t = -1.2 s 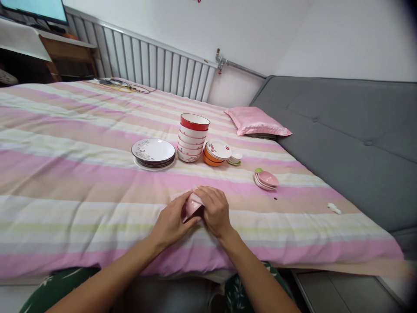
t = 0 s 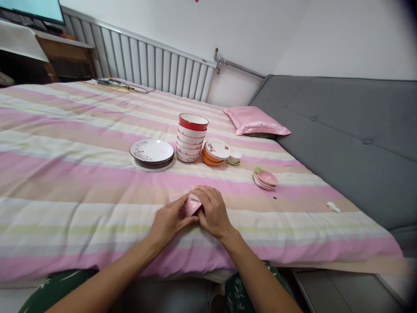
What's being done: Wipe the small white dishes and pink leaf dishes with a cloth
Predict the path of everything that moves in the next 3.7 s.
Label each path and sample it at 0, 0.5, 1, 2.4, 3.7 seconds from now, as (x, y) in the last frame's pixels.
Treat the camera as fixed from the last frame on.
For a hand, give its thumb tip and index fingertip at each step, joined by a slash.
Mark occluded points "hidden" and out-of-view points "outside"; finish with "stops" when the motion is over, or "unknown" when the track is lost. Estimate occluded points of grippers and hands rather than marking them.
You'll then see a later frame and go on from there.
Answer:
pink leaf dish: (193, 205) (191, 207) (200, 204) (187, 214) (190, 212)
thin white cloth: (189, 196) (182, 197) stops
right hand: (201, 208)/(191, 192) (200, 205)/(187, 195) (209, 203)/(198, 192) (191, 210)/(181, 203) (201, 207)/(186, 199)

